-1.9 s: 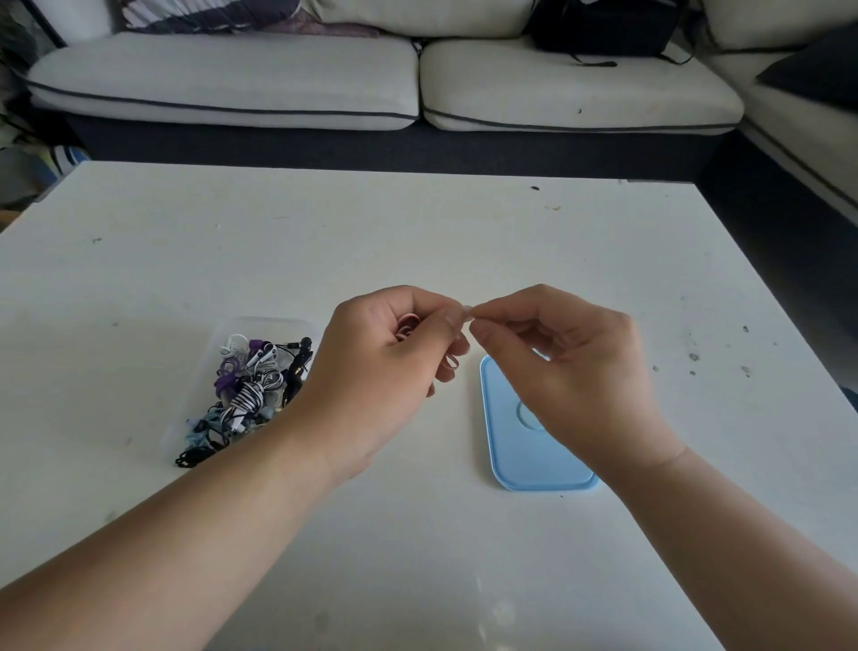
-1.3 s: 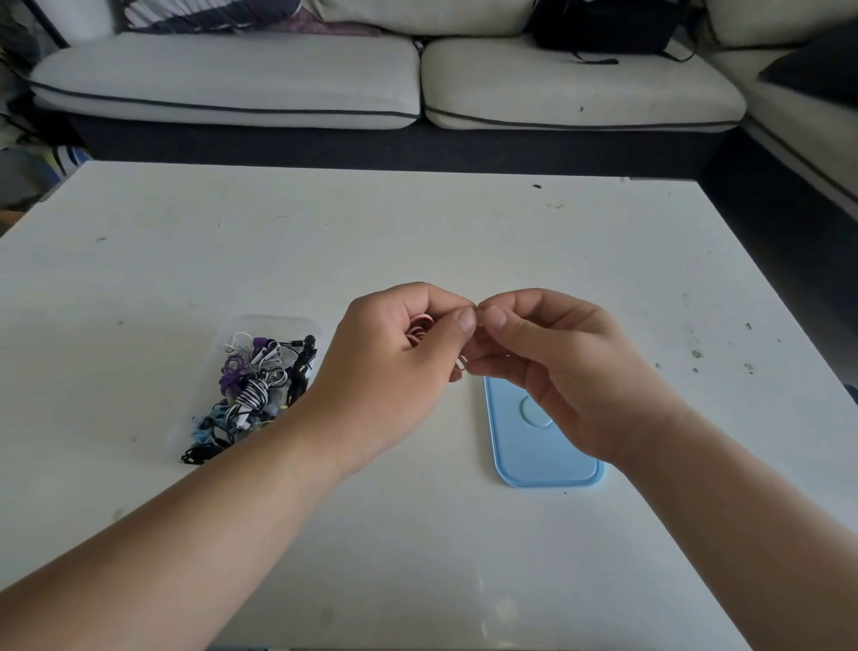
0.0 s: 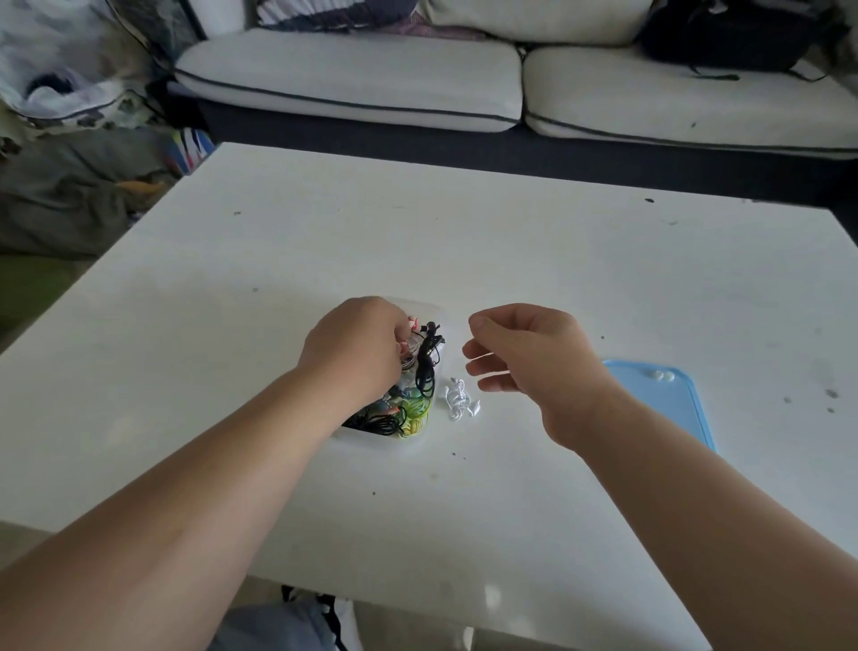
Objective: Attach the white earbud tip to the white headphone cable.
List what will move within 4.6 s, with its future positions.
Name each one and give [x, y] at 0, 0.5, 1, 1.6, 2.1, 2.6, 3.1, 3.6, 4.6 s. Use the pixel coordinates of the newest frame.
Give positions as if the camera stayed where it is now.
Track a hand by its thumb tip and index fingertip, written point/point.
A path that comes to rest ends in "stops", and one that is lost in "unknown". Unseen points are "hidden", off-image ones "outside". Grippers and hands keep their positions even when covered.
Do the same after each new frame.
pink earphone cable bundle: [409, 330] [387, 343] stops
white earphone cable bundle: [460, 400] [519, 385] [585, 369] [615, 349] [611, 337] [606, 338] [607, 340] [611, 355] [644, 368]
left hand: [383, 346]/[410, 337] [458, 401]/[474, 397] [570, 355]/[577, 367] [585, 324]/[601, 301] [585, 325]/[556, 325] [587, 327]/[581, 331] [590, 301]/[604, 308] [598, 309]/[607, 297] [644, 322]/[654, 310]
right hand: [479, 325]/[471, 330] [531, 373]/[519, 388] [599, 374]/[577, 350] [616, 356]/[589, 337] [606, 346]/[589, 325] [600, 351]/[611, 302] [621, 339]/[605, 325] [634, 331]/[619, 337] [682, 342]/[680, 347]

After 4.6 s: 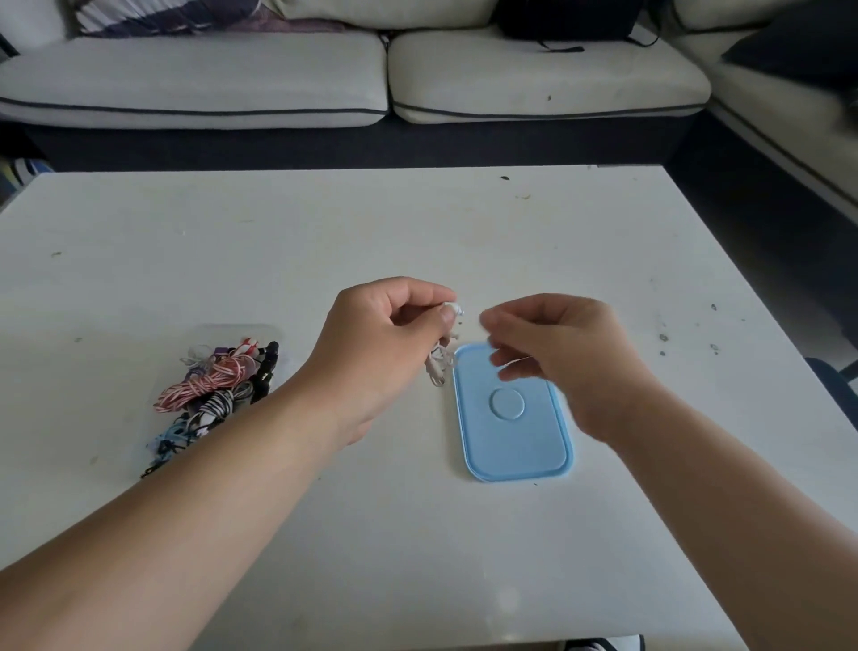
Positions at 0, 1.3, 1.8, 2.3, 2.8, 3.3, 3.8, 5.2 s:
white earphone cable bundle: [440, 360] [425, 360] [391, 345] [393, 345] [399, 342] [404, 339] [414, 353] [393, 355]
white earbud tip: hidden [489, 300] [428, 282] [433, 279] [434, 276] [431, 273] [444, 291] hidden
left hand: [446, 311]/[453, 298] [433, 304]/[437, 285] [405, 282]/[409, 269] [413, 281]/[422, 272] [415, 278]/[424, 267] [411, 275]/[417, 264] [429, 295]/[436, 285] [402, 306]/[408, 296]
right hand: [490, 323]/[493, 328] [493, 311]/[494, 314] [439, 289]/[429, 293] [445, 286]/[435, 292] [443, 286]/[433, 296] [445, 285]/[433, 292] [453, 294]/[444, 299] [414, 342]/[422, 332]

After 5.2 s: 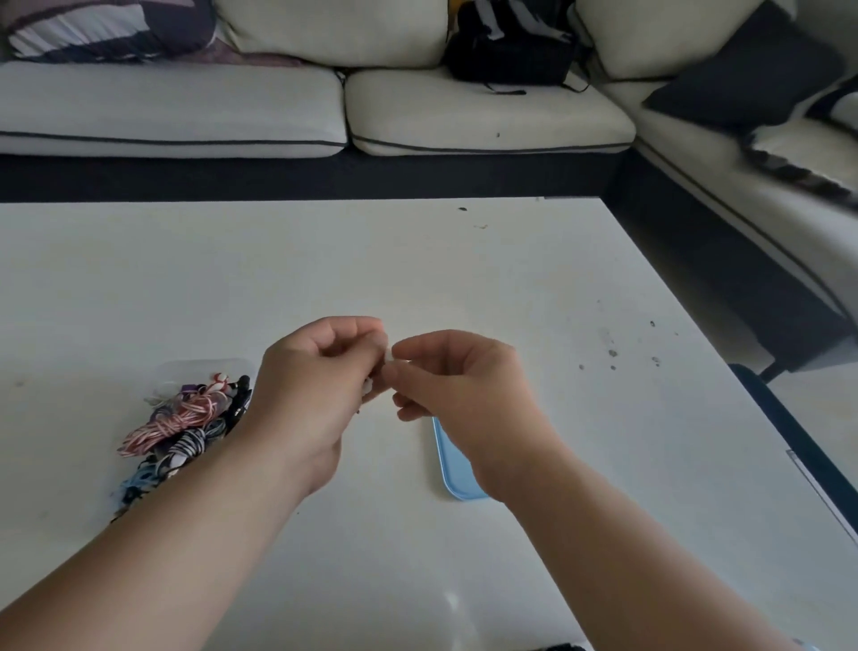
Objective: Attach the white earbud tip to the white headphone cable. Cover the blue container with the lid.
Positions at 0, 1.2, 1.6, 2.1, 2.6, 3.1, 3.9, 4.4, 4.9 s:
white earphone cable bundle: [370, 384] [360, 385] [360, 386] [360, 388] [363, 388] [354, 384] [176, 416] [251, 447] [272, 444]
clear container of earphones: [181, 430] [181, 430] [181, 430] [181, 430] [181, 430] [181, 430] [183, 465] [263, 429] [249, 416]
white earbud tip: hidden [414, 321] [406, 325] [403, 326] [402, 323] [392, 319] hidden hidden hidden
left hand: [377, 337]/[383, 327] [392, 331]/[390, 326] [387, 330]/[391, 320] [389, 332]/[387, 328] [388, 329]/[388, 328] [373, 321]/[379, 319] [184, 416]/[185, 400] [249, 446]/[263, 423] [338, 414]/[335, 427]
right hand: [392, 371]/[398, 361] [420, 338]/[415, 335] [418, 337]/[405, 339] [415, 335]/[405, 338] [413, 336]/[402, 341] [414, 325]/[405, 335] [236, 443]/[263, 462] [308, 402]/[331, 417] [397, 378]/[409, 394]

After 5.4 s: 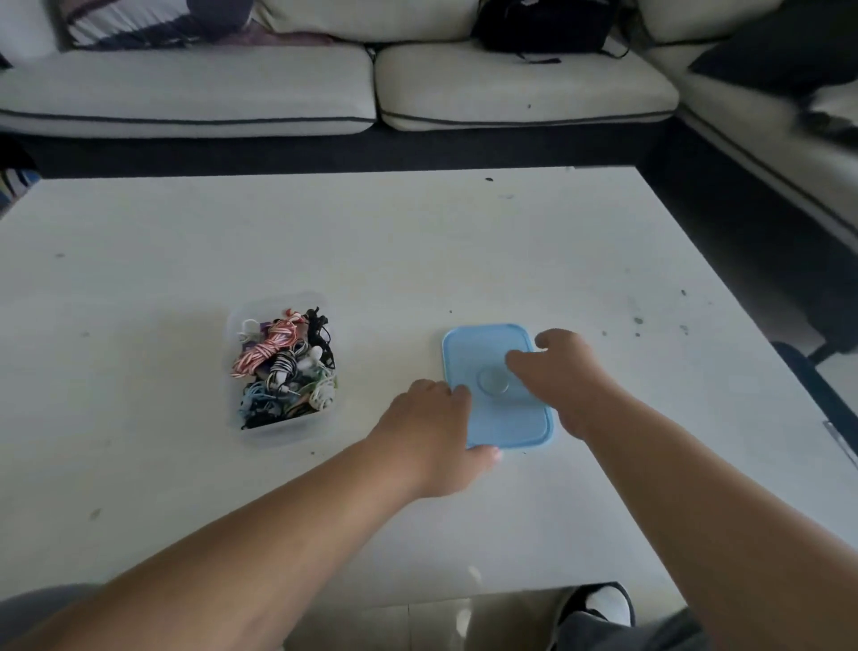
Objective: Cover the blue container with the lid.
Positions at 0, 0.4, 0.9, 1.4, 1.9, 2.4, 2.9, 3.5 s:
blue plastic lid: [495, 384] [443, 333] [251, 352] [272, 356] [269, 356] [264, 363] [269, 351] [274, 327]
clear container of earphones: [283, 369] [283, 369] [283, 369] [310, 424] [324, 419] [304, 430] hidden hidden
left hand: [498, 448]/[459, 420] [474, 387]/[454, 375] [257, 372]/[247, 346] [275, 381]/[269, 340] [301, 392]/[261, 333] [285, 401]/[255, 334] [284, 387]/[265, 323] [283, 362]/[299, 316]
right hand: [521, 363]/[537, 354] [448, 319]/[451, 343] [323, 329]/[318, 330] [334, 338]/[326, 325] [326, 337]/[322, 328] [318, 351]/[323, 342] [325, 343]/[329, 335] [323, 319]/[334, 284]

